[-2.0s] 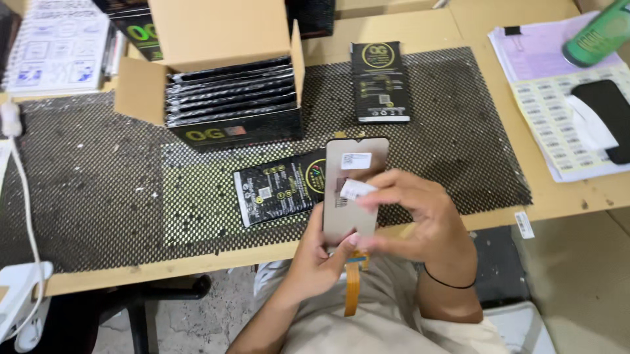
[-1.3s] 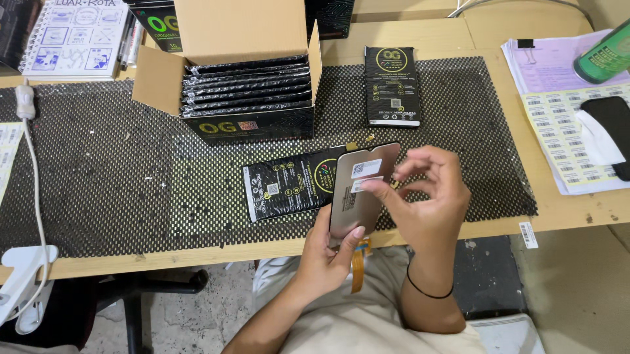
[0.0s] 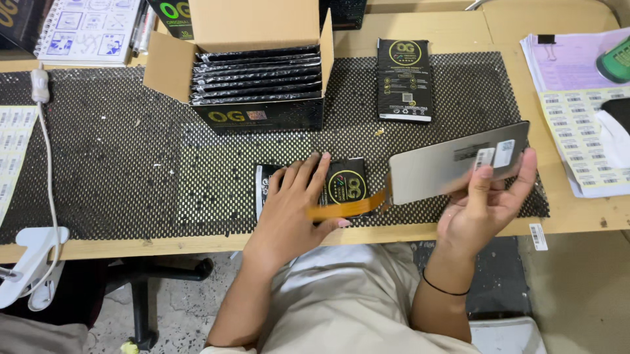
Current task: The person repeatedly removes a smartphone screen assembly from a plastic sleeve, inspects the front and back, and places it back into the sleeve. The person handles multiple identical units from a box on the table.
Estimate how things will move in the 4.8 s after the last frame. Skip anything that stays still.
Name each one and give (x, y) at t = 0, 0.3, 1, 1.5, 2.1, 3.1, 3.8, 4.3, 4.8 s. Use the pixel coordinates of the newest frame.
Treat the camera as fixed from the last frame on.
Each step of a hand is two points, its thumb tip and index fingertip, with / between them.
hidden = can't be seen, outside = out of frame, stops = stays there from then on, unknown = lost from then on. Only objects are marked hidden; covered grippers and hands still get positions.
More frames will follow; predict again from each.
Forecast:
phone screen with silver back and orange flex cable: (459, 162) (473, 167) (393, 167) hidden hidden hidden hidden hidden hidden
small white barcode sticker: (483, 160) (496, 168) hidden hidden hidden hidden hidden hidden hidden
black OG plastic sleeve: (313, 187) (322, 192) (324, 189) (287, 138) (270, 15) (281, 53) hidden hidden hidden
black OG plastic sleeve: (404, 81) (404, 81) (404, 81) (404, 81) (404, 81) (404, 81) (402, 80) (444, 90) (346, 190)
left hand: (351, 219)/(327, 154) (364, 229)/(337, 163) (371, 206)/(337, 160) (268, 147)/(265, 132) (247, 3)/outside (266, 70)/(262, 43) (280, 85)/(269, 52) (361, 187)/(344, 89) (346, 215)/(341, 163)
right hand: (486, 168)/(531, 156) (501, 175)/(545, 168) (416, 209)/(416, 167) (375, 198)/(395, 159) (358, 204)/(350, 194) (362, 200)/(357, 178) (394, 77)/(429, 77) (439, 120)/(459, 77) (451, 208)/(419, 190)

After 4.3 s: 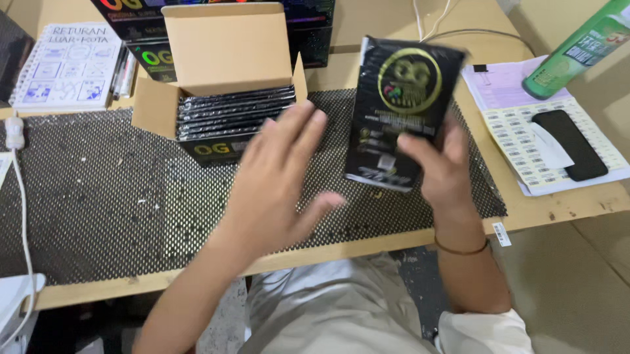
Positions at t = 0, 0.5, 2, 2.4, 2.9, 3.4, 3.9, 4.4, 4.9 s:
black OG plastic sleeve: (402, 113) (329, 205) (273, 196) stops
phone screen with silver back and orange flex cable: hidden hidden (279, 197) (291, 205) (317, 198) (350, 180) (307, 192) (320, 195) (352, 214)
left hand: (342, 198)/(320, 117) (331, 230)/(321, 182) (263, 219)/(264, 206) (273, 225)/(274, 211) (297, 221)/(295, 198) (341, 254)/(336, 252) (326, 267)/(317, 251) (335, 269)/(330, 265) (299, 269)/(296, 254)
right hand: (401, 138)/(412, 102) (421, 212)/(392, 201) (349, 218)/(342, 189) (346, 216)/(344, 189) (360, 233)/(342, 211) (355, 226)/(356, 235) (361, 272)/(356, 272) (371, 249)/(388, 227) (360, 247)/(346, 261)

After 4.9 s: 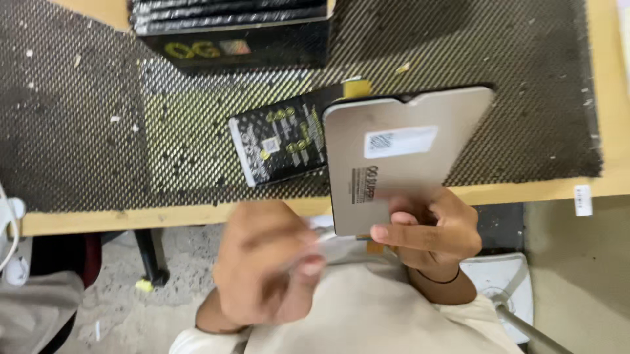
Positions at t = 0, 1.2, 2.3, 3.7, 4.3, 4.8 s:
phone screen with silver back and orange flex cable: (396, 162) (426, 220) (444, 206) (441, 190) (439, 185) (442, 190)
left hand: (312, 256)/(308, 231) (348, 248)/(359, 247) (353, 252)/(362, 245) (360, 250)/(359, 248) (351, 250)/(342, 258) (361, 252)/(353, 254)
right hand: (399, 212)/(377, 227) (357, 264)/(349, 263) (367, 262)/(379, 245) (368, 265)/(383, 248) (374, 266)/(391, 248) (378, 267)/(397, 248)

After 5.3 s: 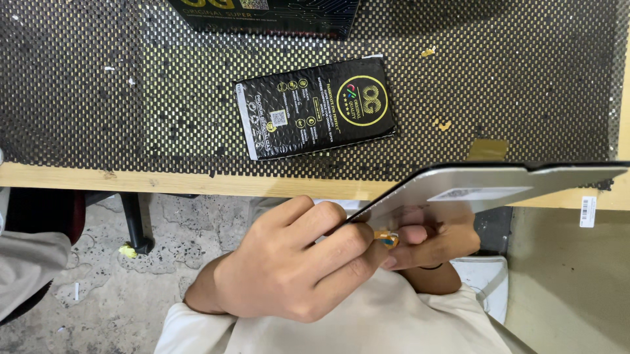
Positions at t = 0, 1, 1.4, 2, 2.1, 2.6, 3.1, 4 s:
phone screen with silver back and orange flex cable: (468, 194) (483, 202) (469, 195) (485, 196) (474, 177) (432, 112) (418, 95) (395, 95)
left hand: (384, 249)/(360, 251) (384, 256)/(389, 251) (382, 253)/(362, 256) (378, 267)/(383, 259) (356, 266)/(360, 259) (317, 235)/(332, 204) (359, 212)/(363, 221) (353, 207)/(339, 210)
right hand: (341, 207)/(361, 216) (371, 244)/(385, 235) (374, 227)/(375, 200) (396, 260)/(385, 221) (404, 240)/(402, 231) (416, 186)/(416, 192) (419, 157)/(420, 161) (400, 155)/(401, 162)

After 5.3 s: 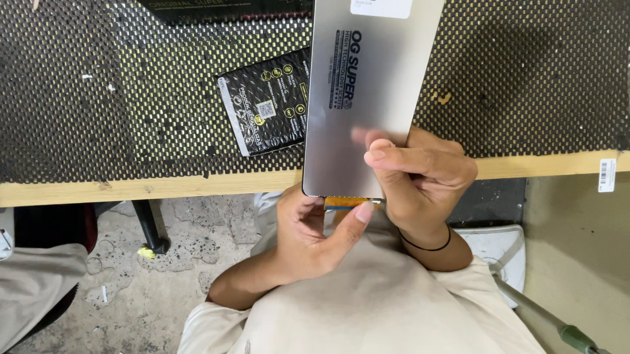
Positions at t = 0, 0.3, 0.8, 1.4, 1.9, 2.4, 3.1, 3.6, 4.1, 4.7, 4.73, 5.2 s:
phone screen with silver back and orange flex cable: (366, 79) (360, 78) (450, 50) (429, 56) (418, 63) (414, 62) (406, 69) (363, 106) (376, 122) (342, 140) (340, 143) (336, 140)
left hand: (366, 206)/(355, 207) (367, 202)/(361, 191) (355, 232)/(356, 207) (406, 306)/(406, 272) (416, 303)/(410, 269) (417, 304)/(409, 264) (369, 279)/(357, 260) (372, 276)/(367, 258) (378, 242)/(391, 234) (367, 231)/(375, 234) (368, 232)/(369, 230) (371, 220)/(360, 194)
right hand: (376, 150)/(374, 161) (372, 148)/(366, 159) (450, 101)/(447, 109) (433, 104)/(430, 106) (420, 106)/(415, 116) (413, 111)/(408, 118) (413, 115)/(409, 102) (387, 167)/(377, 154) (413, 200)/(423, 185) (386, 180)/(370, 177) (384, 176)/(367, 173) (379, 152)/(358, 151)

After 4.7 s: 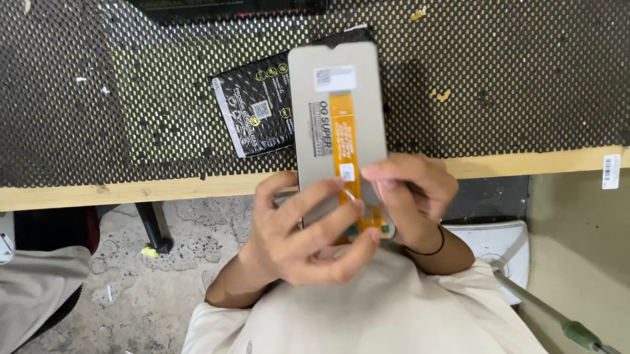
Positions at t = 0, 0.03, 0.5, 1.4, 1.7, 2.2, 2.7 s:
phone screen with silver back and orange flex cable: (341, 140) (338, 142) (334, 139) (328, 137) (392, 154) (305, 67) (321, 68)
clear protective film with OG print: hidden hidden hidden (330, 138) (395, 155) (364, 207) (419, 172)
left hand: (367, 232)/(374, 235) (368, 233)/(368, 231) (371, 221)/(359, 195) (265, 190)/(251, 165) (359, 224)/(341, 163) (328, 166)/(303, 132) (337, 168)/(291, 115)
right hand: (385, 180)/(369, 177) (383, 175)/(366, 173) (378, 151)/(357, 150) (429, 129)/(433, 110) (481, 108)/(477, 108) (513, 259)/(480, 226) (519, 156)/(504, 144)

